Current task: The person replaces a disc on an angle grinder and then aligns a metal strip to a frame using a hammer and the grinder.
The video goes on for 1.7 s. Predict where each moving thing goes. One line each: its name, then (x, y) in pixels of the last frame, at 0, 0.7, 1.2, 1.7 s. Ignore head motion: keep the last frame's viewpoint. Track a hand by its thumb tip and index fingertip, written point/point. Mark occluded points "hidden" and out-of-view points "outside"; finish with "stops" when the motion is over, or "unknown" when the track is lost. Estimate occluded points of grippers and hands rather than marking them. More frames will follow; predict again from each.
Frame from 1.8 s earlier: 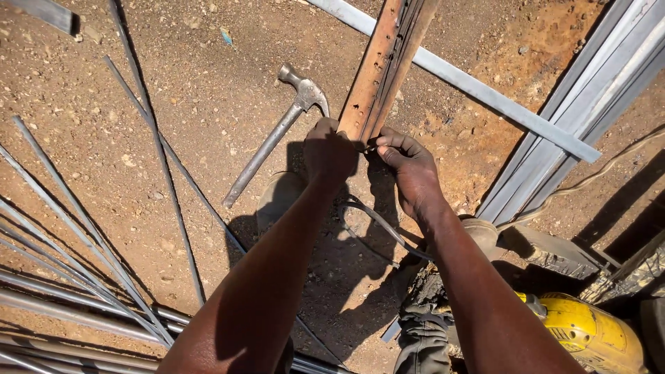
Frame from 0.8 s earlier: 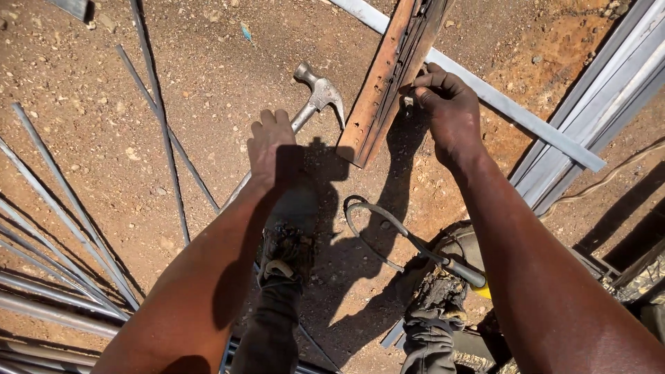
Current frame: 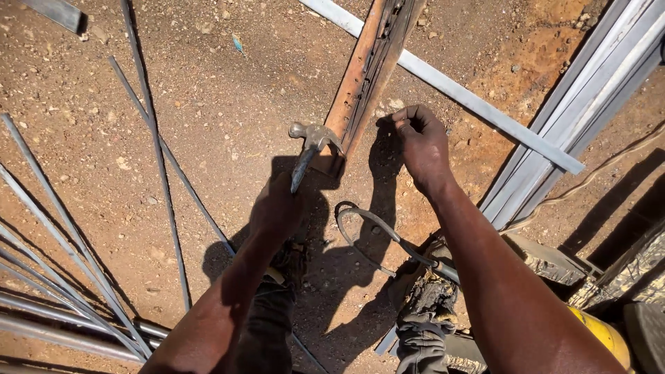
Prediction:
steel claw hammer: (298, 175) (260, 161) (252, 164) (252, 164)
flat metal strip: (436, 80) (428, 76) (423, 72) (387, 68)
grooved wooden beam: (368, 71) (368, 71) (365, 73) (374, 56)
left hand: (302, 188)/(297, 188) (273, 183)/(259, 170) (358, 136)/(332, 103) (361, 152)/(328, 130)
right hand: (400, 124)/(395, 119) (546, 169)/(559, 152) (532, 164)/(552, 142) (514, 169)/(533, 152)

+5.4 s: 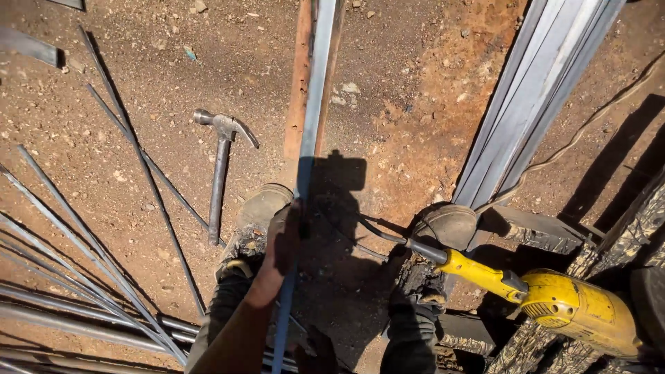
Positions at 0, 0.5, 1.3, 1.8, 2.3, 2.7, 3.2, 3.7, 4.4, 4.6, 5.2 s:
steel claw hammer: (220, 166) (220, 166) (220, 166) (220, 166) (220, 166) (220, 166) (220, 166) (220, 166) (220, 166) (211, 165) (187, 185)
flat metal strip: (309, 145) (316, 173) (309, 203) (316, 191) (302, 186) (304, 167) (294, 164) (299, 148) (294, 173) (286, 204) (286, 204)
grooved wooden beam: (304, 73) (304, 73) (303, 136) (290, 155) (278, 169) (265, 190) stops
small nail: hidden hidden hidden hidden hidden hidden hidden hidden (297, 195) (298, 200) (294, 211)
left hand: (296, 202)/(301, 218) (306, 208)/(317, 227) (318, 138)/(290, 126) (303, 189)/(274, 167) (279, 221)/(272, 222) (287, 228)/(285, 226) (296, 204)/(268, 191) (304, 217)/(272, 193) (283, 211)/(266, 188) (223, 186)/(205, 173) (191, 194)/(193, 185)
right hand: (293, 341)/(310, 325) (288, 332)/(286, 330) (289, 336)/(292, 339) (293, 306)/(292, 307) (281, 287)/(284, 288) (296, 281)/(298, 282) (297, 187)/(304, 166) (304, 194)/(312, 171) (294, 199)/(294, 186) (298, 206)/(302, 193) (286, 229)/(289, 223)

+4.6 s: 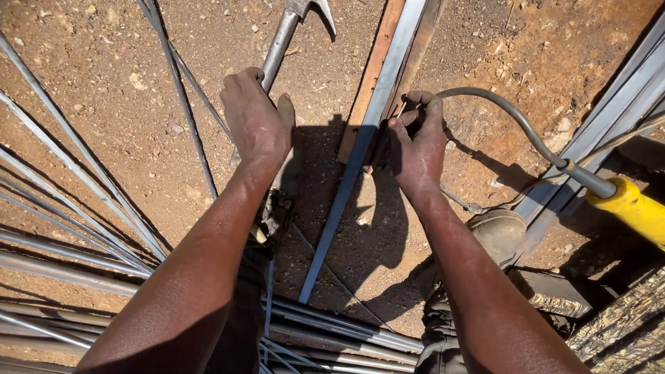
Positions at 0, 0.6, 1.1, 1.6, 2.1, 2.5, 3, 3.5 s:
steel claw hammer: (273, 60) (247, 81) (316, 188) (323, 206) (318, 208) (313, 204) (318, 204) (318, 213)
flat metal strip: (382, 91) (382, 91) (382, 91) (382, 91) (382, 91) (364, 132) (375, 129) (377, 127)
small nail: (400, 110) (387, 130) (378, 145) (377, 146) (366, 162) (370, 160) (375, 157) (380, 154)
left hand: (286, 96)/(265, 74) (252, 95)/(255, 82) (319, 195)/(327, 183) (327, 209)/(333, 215) (329, 208)/(328, 216) (324, 200)/(326, 205) (327, 205)/(328, 211) (325, 213)/(328, 220)
right hand: (397, 121)/(408, 99) (372, 156)/(376, 147) (386, 147)/(382, 138) (380, 147)/(381, 139) (369, 163)/(367, 160) (341, 195)/(341, 193) (345, 197)/(343, 192) (384, 155)/(383, 150)

